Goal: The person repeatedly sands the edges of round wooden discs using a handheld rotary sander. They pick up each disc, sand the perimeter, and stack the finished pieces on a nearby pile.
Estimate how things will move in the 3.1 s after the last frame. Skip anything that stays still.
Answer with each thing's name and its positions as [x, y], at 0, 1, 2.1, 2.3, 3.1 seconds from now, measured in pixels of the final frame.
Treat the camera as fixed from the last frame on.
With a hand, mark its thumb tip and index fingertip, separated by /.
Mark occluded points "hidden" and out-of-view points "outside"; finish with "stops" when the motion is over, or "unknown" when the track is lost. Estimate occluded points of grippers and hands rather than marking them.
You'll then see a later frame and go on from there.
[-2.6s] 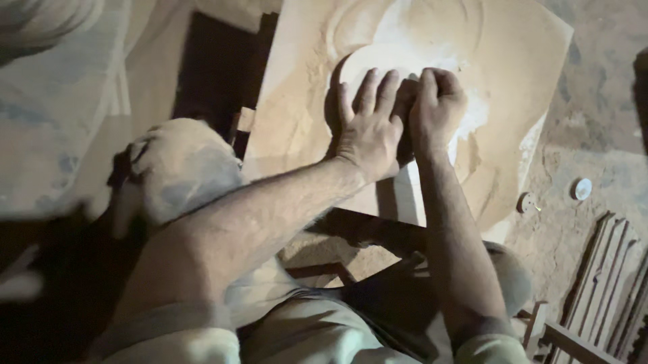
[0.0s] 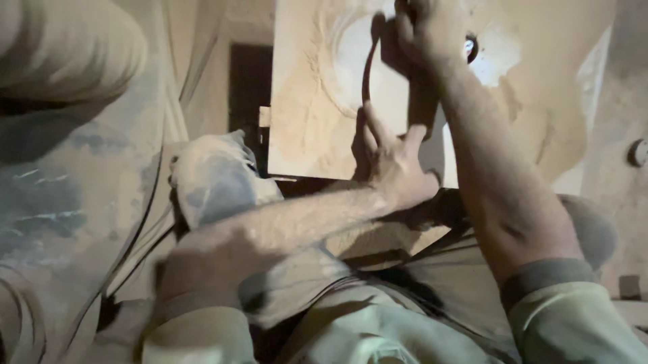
oval wooden disc: [413, 76] [427, 53] [450, 40] [435, 40] [434, 54]
left hand: [430, 174]/[422, 125] [380, 117]/[371, 70] [413, 79]/[422, 53] [388, 1]/outside [401, 75]/[387, 52]

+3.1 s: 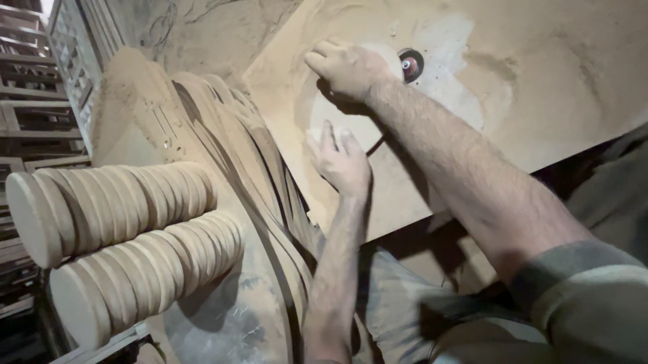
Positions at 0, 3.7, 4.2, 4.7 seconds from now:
oval wooden disc: [354, 101] [356, 121] [373, 155] [330, 248]
left hand: [345, 132]/[327, 123] [365, 122]/[348, 109] [404, 207]/[373, 183] [302, 272]/[284, 253]

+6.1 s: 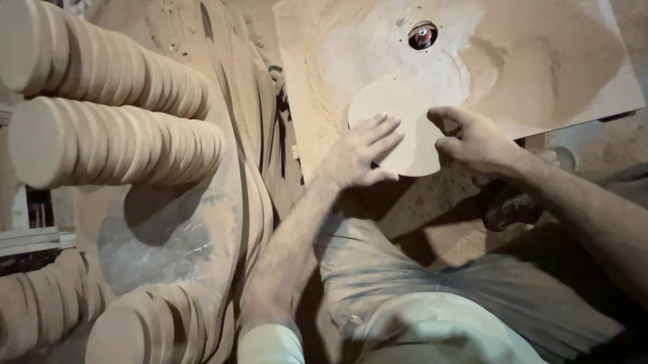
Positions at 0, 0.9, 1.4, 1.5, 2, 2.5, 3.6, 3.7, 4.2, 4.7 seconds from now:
oval wooden disc: [397, 128] [415, 95] [416, 94] [414, 93] [414, 88] [410, 89] [329, 218] [277, 232] outside outside
left hand: [397, 179]/[401, 133] [397, 149]/[415, 84] [411, 149]/[412, 79] [411, 147]/[409, 78] [424, 136]/[402, 72] [431, 126]/[397, 77] [318, 237]/[310, 226] [271, 237]/[262, 230] outside outside
right hand: [435, 147]/[430, 114] [439, 151]/[444, 111] [465, 142]/[446, 113] [464, 141]/[443, 112] [461, 124]/[445, 98] [454, 116]/[440, 88] [380, 241]/[364, 200] [360, 238]/[353, 190] [346, 222]/[336, 182] [355, 223]/[347, 184]

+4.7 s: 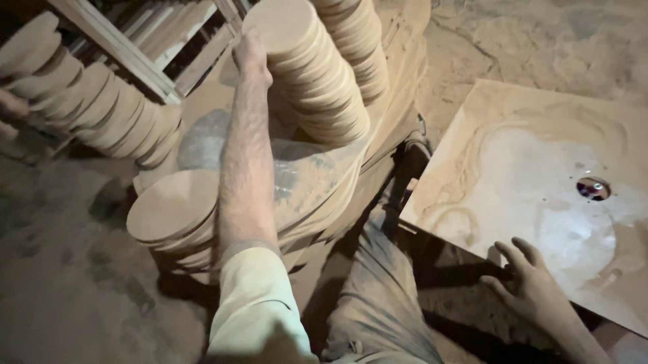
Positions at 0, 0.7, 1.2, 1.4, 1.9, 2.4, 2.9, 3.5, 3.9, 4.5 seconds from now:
oval wooden disc: [277, 26] hidden hidden hidden [324, 19] [324, 19] [324, 19] [324, 19] [324, 19] hidden
oval wooden disc: [174, 205] [174, 205] [206, 252] [257, 238] [432, 278] [545, 293] [584, 237] [585, 255] outside [646, 245]
left hand: [257, 28]/[260, 27] [181, 279]/[164, 264] [187, 263]/[172, 259] [232, 246]/[216, 242] [370, 243]/[385, 227] [509, 306]/[490, 239] outside [514, 228]/[539, 194] [578, 240]/[577, 198] [566, 249]/[578, 224]
right hand: [484, 277]/[500, 243] [493, 290]/[505, 261] [504, 290]/[514, 265] [514, 288]/[524, 265] [481, 325]/[482, 279] [596, 307]/[582, 275] [624, 260]/[589, 230] [637, 279]/[636, 248] [633, 290]/outside [568, 289]/[607, 243]

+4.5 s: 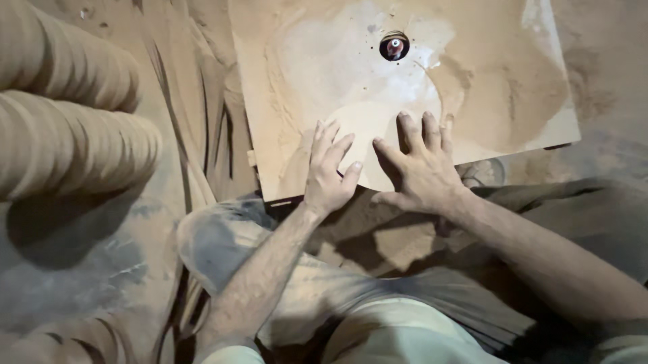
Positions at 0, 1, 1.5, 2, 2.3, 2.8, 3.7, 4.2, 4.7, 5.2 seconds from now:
oval wooden disc: [383, 147] [532, 78] [425, 178] [282, 195] [240, 90] [253, 64] [413, 10] [519, 58] [575, 110] [605, 118]
left hand: [356, 165]/[350, 138] [337, 144]/[318, 119] [220, 153]/[219, 154] [191, 166]/[175, 158] [192, 156]/[174, 145] [200, 147]/[187, 133] [234, 137]/[220, 122] [258, 127]/[247, 110] [272, 125]/[253, 104] [302, 125]/[283, 100]
right hand: [376, 198]/[377, 140] [509, 104]/[544, 75] [431, 214]/[432, 175] [284, 224]/[275, 187] [244, 130]/[252, 89] [218, 87]/[214, 39] outside [474, 37]/[532, 0] [529, 82]/[613, 53] [613, 81]/[603, 76]

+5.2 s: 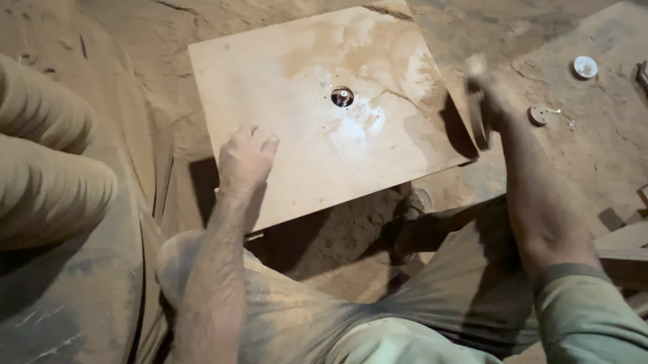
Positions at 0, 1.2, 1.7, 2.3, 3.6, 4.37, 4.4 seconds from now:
oval wooden disc: [478, 103] [315, 203] [333, 199] [326, 194] [316, 188] [308, 178] [309, 178]
left hand: [273, 140]/[254, 128] [271, 193]/[291, 181] [320, 214]/[302, 181] [329, 234]/[330, 188] [324, 212]/[322, 176] [318, 196]/[300, 163] [318, 196]/[299, 163]
right hand: [469, 79]/[464, 83] [350, 212]/[342, 171] [357, 205]/[353, 187] [353, 253]/[342, 194] [340, 240]/[337, 191] [349, 215]/[328, 196] [349, 214]/[328, 195]

